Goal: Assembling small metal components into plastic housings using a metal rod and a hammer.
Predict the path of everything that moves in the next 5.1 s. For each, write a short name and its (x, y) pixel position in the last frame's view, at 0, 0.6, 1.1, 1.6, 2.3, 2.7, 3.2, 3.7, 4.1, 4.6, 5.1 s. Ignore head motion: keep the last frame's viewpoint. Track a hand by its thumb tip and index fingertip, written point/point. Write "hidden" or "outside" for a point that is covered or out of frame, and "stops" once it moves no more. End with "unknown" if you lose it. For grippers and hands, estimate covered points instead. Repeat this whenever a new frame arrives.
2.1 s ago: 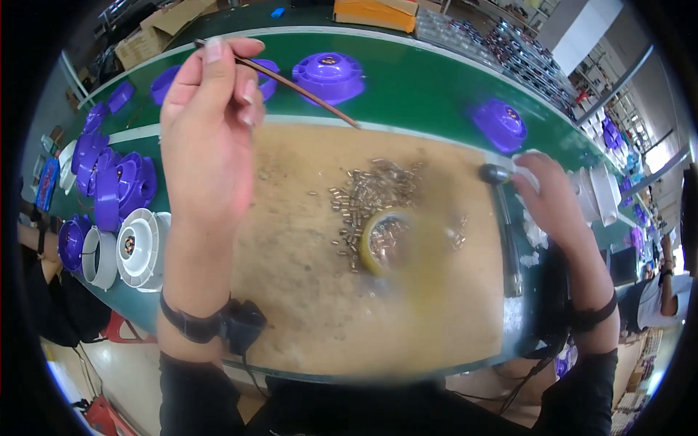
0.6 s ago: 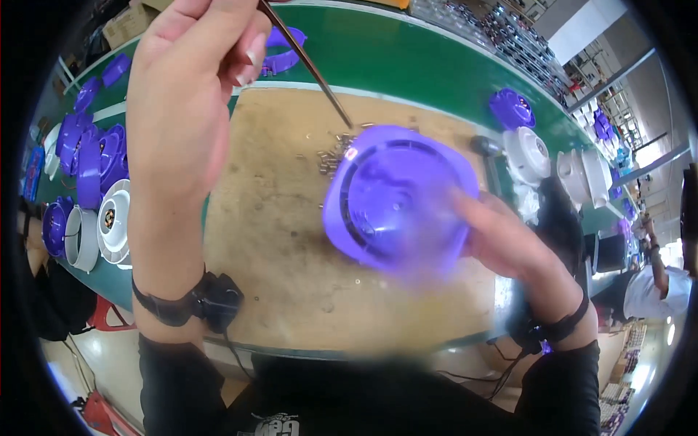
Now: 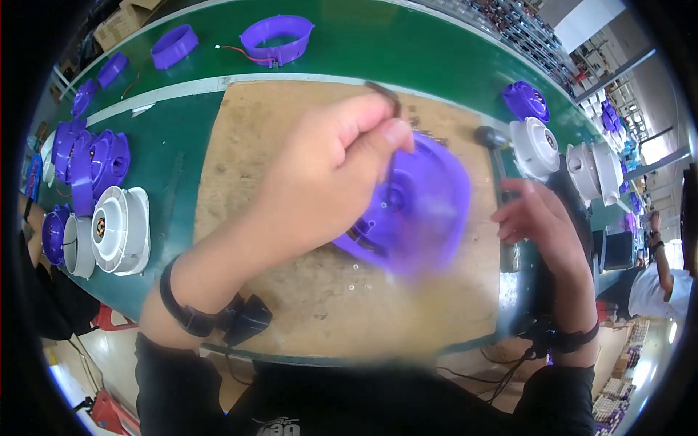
L-shaped metal rod: (395, 122) (432, 137) (435, 141) (441, 144) (427, 138) (415, 127) (427, 138) (419, 153) (394, 119) (350, 67) (292, 105)
steel hammer with yellow tip: (501, 172) (547, 162) (601, 133) hidden (617, 80) (526, 119) hidden (545, 169) (567, 172) (528, 187) (540, 212)
purple plastic housing: (401, 202) (401, 202) (401, 202) (401, 202) (401, 202) (401, 202) (401, 202) (401, 202) (401, 202) (401, 202) (387, 205)
left hand: (400, 124)/(402, 147) (424, 148)/(411, 155) (422, 152)/(413, 155) (430, 153)/(418, 158) (416, 146)/(406, 156) (409, 135)/(396, 146) (409, 151)/(397, 156) (412, 166)/(399, 169) (404, 184)/(389, 187) (353, 37)/(359, 61) (279, 70)/(285, 84)
right hand: (526, 182)/(503, 190) (553, 173)/(541, 182) (641, 179)/(598, 181) (666, 179)/(631, 165) (623, 178)/(596, 175) (598, 162)/(572, 151) (668, 130)/(630, 135) (621, 202)/(588, 219) (605, 218)/(584, 236) (538, 212)/(542, 211) (447, 270)/(460, 256)

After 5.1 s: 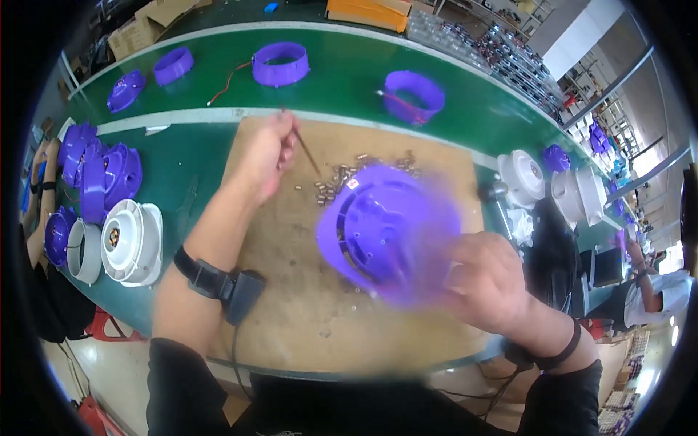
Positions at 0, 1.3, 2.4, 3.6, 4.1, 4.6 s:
L-shaped metal rod: (302, 144) (307, 153) (293, 150) hidden (290, 130) hidden
purple plastic housing: (388, 233) (494, 114) (529, 138) stops
left hand: (291, 110)/(297, 124) (300, 126)/(303, 141) (290, 124)/(294, 136) (279, 127)/(287, 138) (285, 128)/(296, 139) (302, 126)/(310, 133)
right hand: (439, 289)/(449, 275) (506, 125)/(501, 126) (484, 158)/(479, 154) (487, 157)/(481, 151) (485, 149)/(480, 142) (489, 153)/(485, 145)

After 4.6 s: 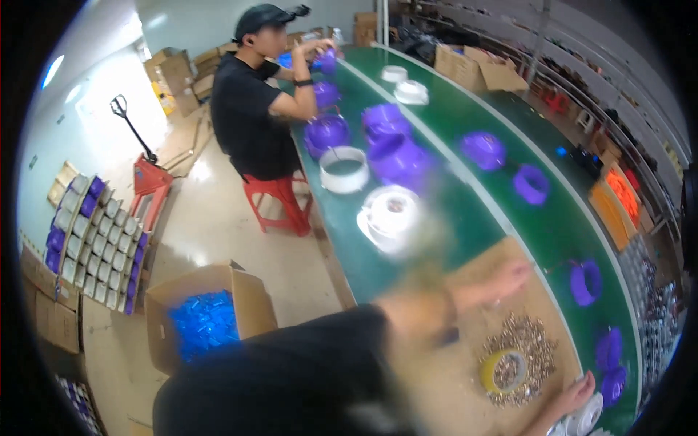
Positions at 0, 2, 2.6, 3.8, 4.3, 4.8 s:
L-shaped metal rod: hidden (492, 263) (492, 254) (493, 263) (487, 259) (516, 196)
left hand: (529, 272)/(529, 279) (511, 242)/(507, 252) (513, 239)/(509, 246) (506, 246)/(501, 257) (498, 242)/(491, 253) (522, 207)/(517, 207)
right hand: (587, 379)/(590, 373) (404, 427)/(406, 422) (365, 388)/(370, 377) (560, 364)/(553, 368) (558, 366)/(553, 370) (563, 357)/(557, 360)

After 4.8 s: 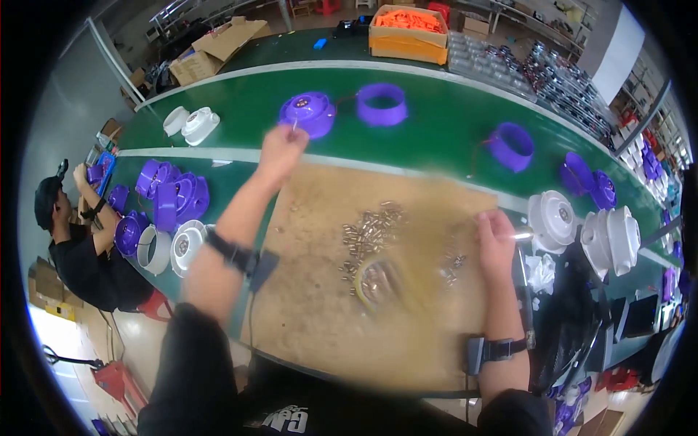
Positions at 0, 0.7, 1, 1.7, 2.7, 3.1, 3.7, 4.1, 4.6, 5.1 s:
L-shaped metal rod: (292, 133) hidden hidden hidden (395, 230) (385, 242) (385, 241) (388, 242) (397, 248) (400, 250)
steel hammer with yellow tip: (522, 272) (522, 272) (522, 272) (522, 272) (522, 272) (522, 272) (522, 272) (521, 259) (529, 240) (492, 255)
purple plastic housing: (306, 114) (327, 115) (356, 119) (387, 275) stops
left hand: (306, 135)/(303, 139) (315, 131)/(313, 118) (331, 147)/(329, 137) (317, 227)/(324, 233) (393, 252)/(402, 230) (388, 252)/(393, 227) (371, 230)/(380, 211) (389, 231)/(392, 222) (395, 253)/(392, 257) (387, 258)/(388, 259)
right hand: (481, 213)/(478, 219) (480, 217)/(479, 220) (480, 218)/(477, 223) (433, 252)/(437, 262) (520, 261)/(524, 264) (524, 258)/(527, 261) (526, 259)/(529, 259) (519, 264)/(525, 262) (533, 245)/(523, 252) (505, 263)/(502, 260)

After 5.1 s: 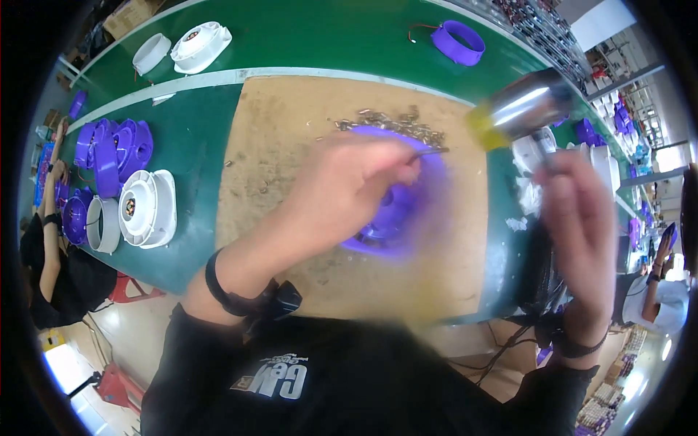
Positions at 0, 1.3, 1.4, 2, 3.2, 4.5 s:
L-shaped metal rod: (412, 159) (428, 170) (427, 172) (421, 173) (421, 183) (407, 184)
steel hammer with yellow tip: (549, 166) (637, 177) (636, 175) (529, 204) (556, 204) (523, 212)
left hand: (396, 170)/(398, 171) (393, 180)/(412, 176) (393, 180)/(412, 176) (392, 181)/(411, 176) (374, 191)/(399, 191) (387, 192)/(392, 193)
right hand: (555, 176)/(544, 173) (593, 188)/(572, 185) (583, 188)/(566, 184) (523, 208)/(522, 199) (567, 210)/(558, 194) (520, 238)/(516, 230)

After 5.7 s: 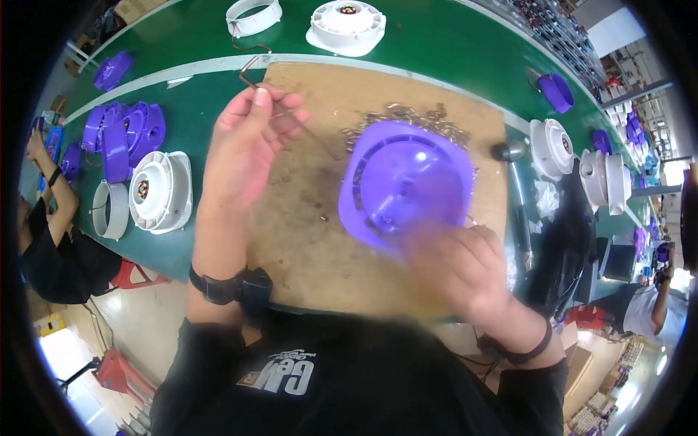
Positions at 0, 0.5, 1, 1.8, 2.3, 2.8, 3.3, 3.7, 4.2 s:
L-shaped metal rod: (288, 113) (292, 124) (294, 132) (300, 135) (305, 136) (304, 140) (295, 114) (399, 159) (430, 155)
purple plastic housing: (407, 189) (456, 162) (508, 140) (499, 65) stops
white plastic housing: (346, 27) (346, 27) (346, 27) (346, 27) (404, 17) (450, 33) (426, 192) (416, 196) (411, 194)
left hand: (259, 93)/(279, 95) (271, 102)/(286, 99) (276, 112)/(287, 109) (289, 118)/(298, 118) (296, 122)/(303, 122) (298, 125)/(306, 124) (278, 96)/(292, 88) (398, 162)/(402, 155) (415, 168)/(420, 168)
right hand: (431, 265)/(422, 246) (507, 203)/(511, 179) (563, 150)/(550, 138) (509, 79)/(506, 75) (410, 60)/(415, 52) (467, 142)/(465, 127) (457, 209)/(443, 203) (461, 203)/(446, 198) (508, 193)/(522, 187)

